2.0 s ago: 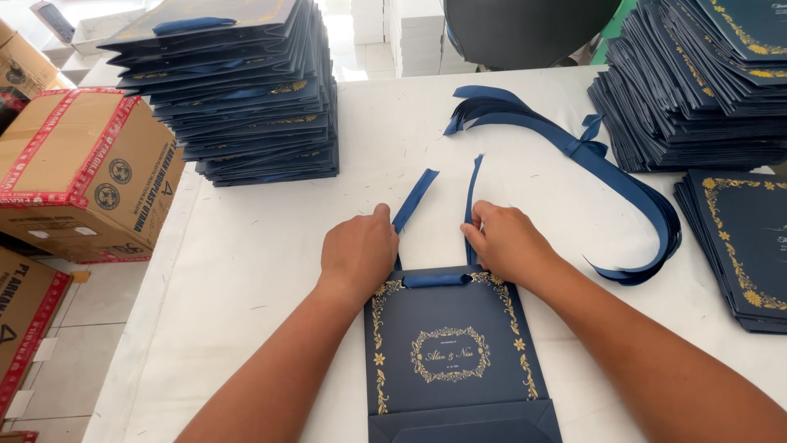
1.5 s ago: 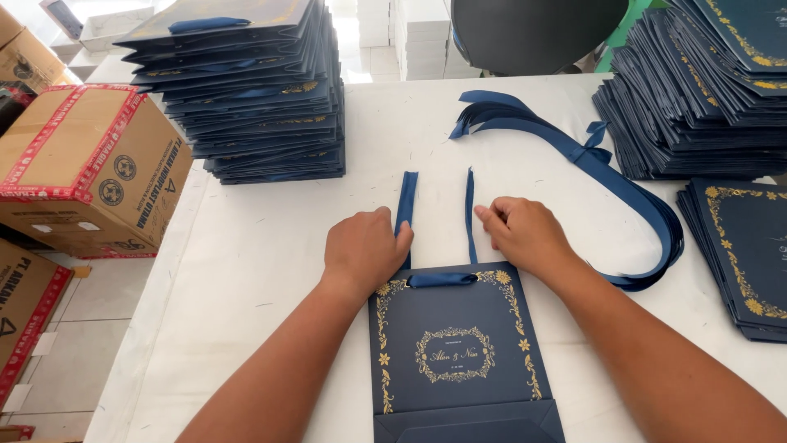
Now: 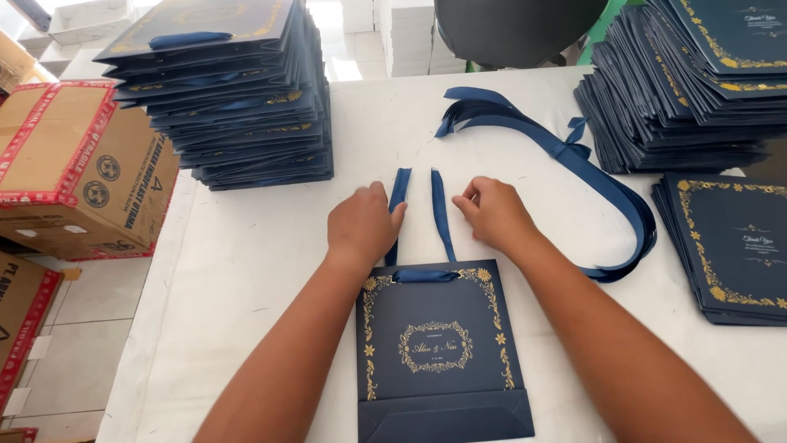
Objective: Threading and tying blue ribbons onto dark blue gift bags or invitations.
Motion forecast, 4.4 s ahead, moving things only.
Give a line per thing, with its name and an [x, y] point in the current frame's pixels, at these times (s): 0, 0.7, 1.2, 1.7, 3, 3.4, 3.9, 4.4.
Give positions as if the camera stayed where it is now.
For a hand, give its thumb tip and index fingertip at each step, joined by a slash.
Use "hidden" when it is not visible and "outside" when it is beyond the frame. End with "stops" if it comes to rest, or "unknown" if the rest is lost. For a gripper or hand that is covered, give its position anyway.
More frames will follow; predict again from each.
dark blue gift bag with gold trim: [438, 352] [438, 352] [438, 352] [438, 352] [438, 352] [438, 352] [438, 352] [428, 322]
blue satin ribbon: [425, 268] [432, 221] [434, 208] [428, 210] [428, 220] [429, 219] [434, 222] [410, 205]
left hand: [400, 203]/[378, 209] [400, 175]/[406, 173] [427, 194]/[428, 175] [404, 182]/[415, 167] [416, 196]/[419, 184] [412, 194]/[420, 179] [418, 189]/[426, 178] [374, 160]/[393, 158]
right hand: [461, 200]/[466, 204] [423, 194]/[421, 185] [435, 176]/[437, 165] [420, 177]/[417, 185] [416, 198]/[416, 202] [418, 201]/[418, 206] [416, 202]/[417, 204] [417, 216]/[417, 194]

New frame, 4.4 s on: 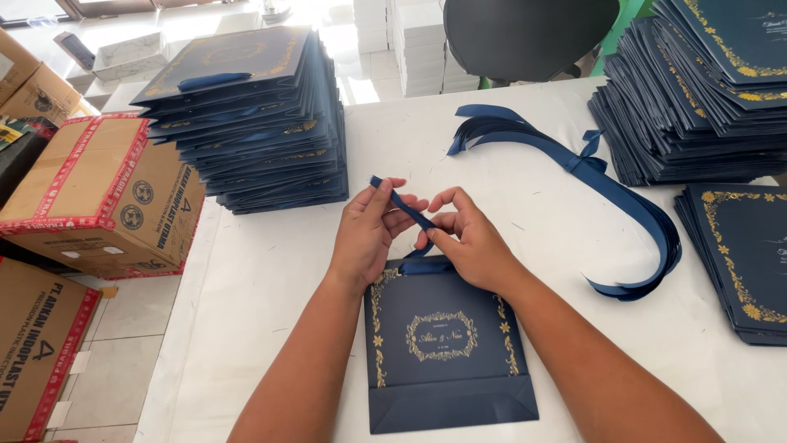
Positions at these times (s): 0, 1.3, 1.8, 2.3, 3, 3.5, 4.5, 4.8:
dark blue gift bag with gold trim: [445, 342] [455, 328] [456, 321] [455, 321] [457, 321] stops
blue satin ribbon: [424, 225] [409, 237] [407, 232] [412, 234] [415, 230] [421, 229] [436, 226] [437, 226]
left hand: [389, 183]/[406, 181] [408, 241]/[419, 198] [404, 235]/[413, 196] [409, 235]/[410, 166] [412, 222]/[409, 165] [418, 219]/[411, 161] [430, 215]/[417, 176] [437, 219]/[432, 206]
right hand: [431, 236]/[431, 214] [409, 235]/[414, 240] [415, 231]/[422, 232] [420, 230]/[422, 238] [423, 229]/[423, 235] [421, 215]/[432, 221] [438, 211]/[435, 209] [439, 213]/[438, 211]

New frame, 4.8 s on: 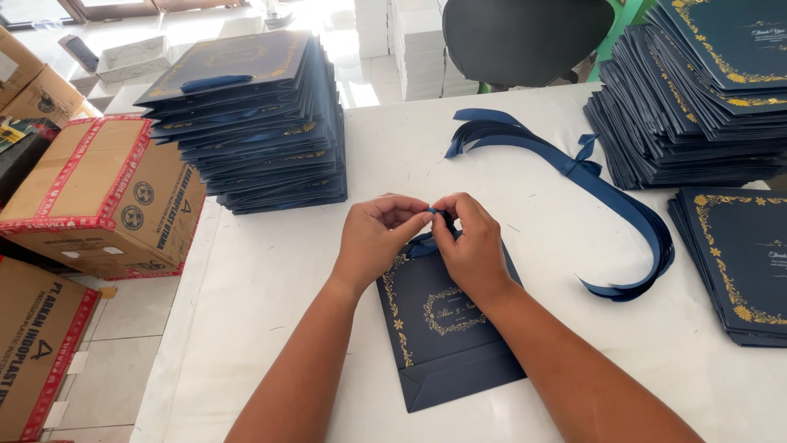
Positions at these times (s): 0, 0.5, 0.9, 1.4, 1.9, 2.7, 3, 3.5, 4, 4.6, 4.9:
blue satin ribbon: [434, 225] [433, 224] [428, 227] [429, 227] [431, 226] [432, 226] [424, 230] [418, 245] [413, 249] [416, 243] [420, 236]
left hand: [434, 219]/[429, 206] [431, 216]/[429, 214] [424, 211]/[425, 216] [427, 212]/[428, 210] [433, 220]/[431, 206] [428, 213]/[430, 212] [423, 213]/[426, 211] [413, 241]/[417, 231] [414, 240]/[416, 236] [412, 232]/[417, 230] [419, 237]/[416, 212]
right hand: [437, 213]/[436, 211] [439, 213]/[435, 212] [433, 211]/[432, 217] [437, 212]/[437, 217] [439, 211]/[437, 216] [438, 217]/[438, 216] [434, 218]/[428, 216] [422, 231]/[421, 231] [416, 238]/[413, 238] [418, 232]/[415, 234] [424, 229]/[426, 222]

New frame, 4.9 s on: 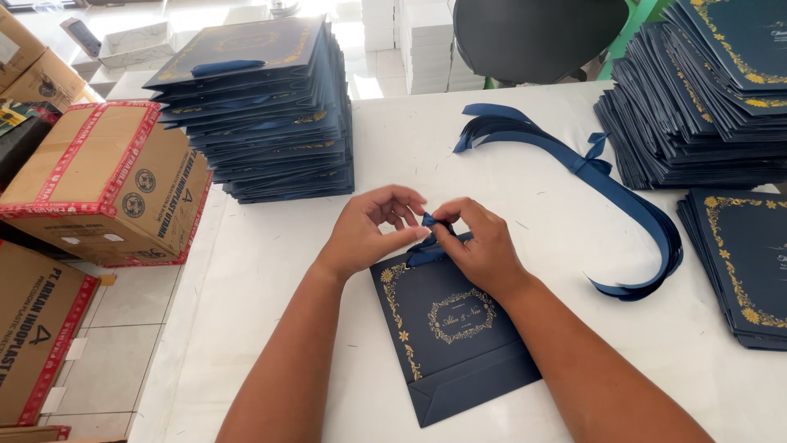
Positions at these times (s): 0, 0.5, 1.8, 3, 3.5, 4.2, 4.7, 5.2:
dark blue gift bag with gold trim: [464, 321] [463, 322] [463, 322] [464, 322] [465, 322] [464, 323] [466, 322] [467, 305]
blue satin ribbon: [429, 231] [426, 225] [432, 220] [436, 225] [445, 218] [434, 230] [432, 212] [420, 213]
left hand: [428, 232]/[426, 207] [411, 199]/[424, 188] [432, 195]/[423, 194] [441, 198]/[431, 197] [425, 195]/[435, 188] [451, 235]/[447, 214] [416, 180]/[418, 188] [398, 187]/[393, 188]
right hand: [433, 224]/[435, 217] [426, 225]/[427, 210] [429, 211]/[431, 210] [433, 203]/[426, 196] [444, 195]/[440, 201] [429, 218]/[435, 221] [434, 220]/[438, 196] [421, 228]/[424, 219]

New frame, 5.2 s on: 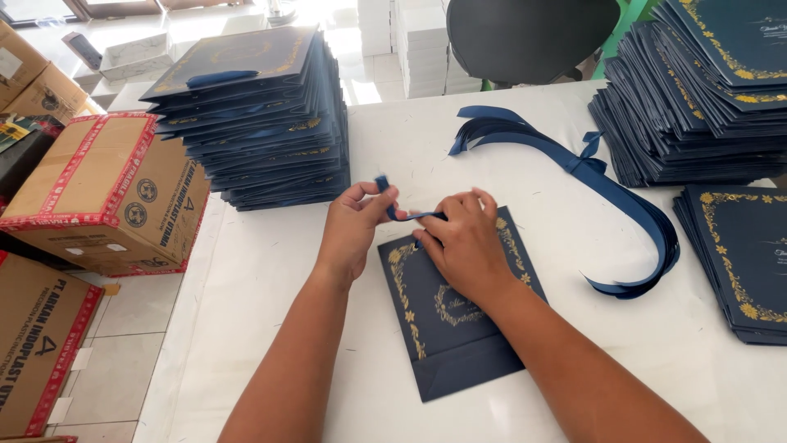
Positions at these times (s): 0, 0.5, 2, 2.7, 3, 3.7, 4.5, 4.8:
dark blue gift bag with gold trim: [465, 305] [468, 309] [472, 320] [472, 316] stops
blue satin ribbon: [416, 215] [412, 230] [410, 236] [422, 229] [421, 231] [432, 224] stops
left hand: [393, 190]/[388, 191] [419, 248]/[417, 190] [398, 246]/[399, 195] [421, 233]/[415, 170] [417, 227]/[409, 165] [417, 226]/[414, 171] [419, 201]/[432, 199] [429, 203]/[431, 207]
right hand: [417, 230]/[420, 221] [415, 232]/[419, 233] [417, 242]/[420, 247] [428, 231]/[430, 248] [434, 233]/[425, 243] [425, 216]/[439, 205] [439, 215]/[440, 214] [441, 212]/[439, 213]

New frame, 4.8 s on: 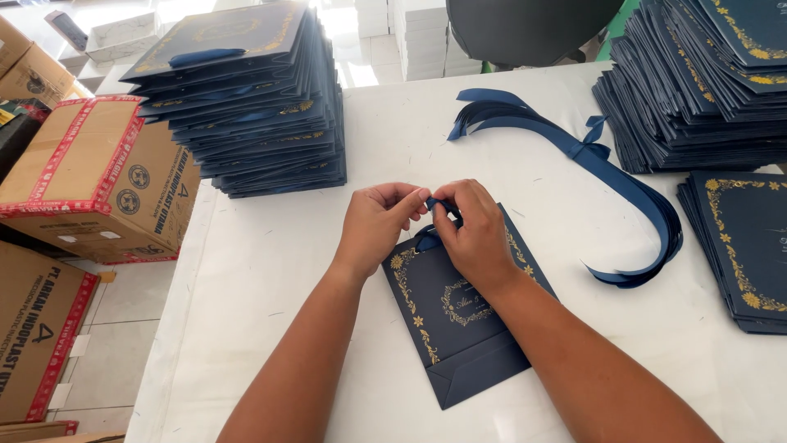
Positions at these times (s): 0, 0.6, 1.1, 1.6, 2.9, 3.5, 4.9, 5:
left hand: [426, 191]/[429, 194] [421, 209]/[425, 201] [413, 194]/[414, 194] [408, 187]/[412, 188] [439, 209]/[448, 209] [437, 208]/[442, 217] [439, 210]/[434, 229] [440, 210]/[433, 229]
right hand: [440, 200]/[437, 201] [430, 206]/[426, 202] [421, 207]/[427, 205] [422, 205]/[421, 210] [433, 191]/[432, 196] [447, 203]/[453, 191] [458, 209]/[458, 204] [456, 209]/[460, 205]

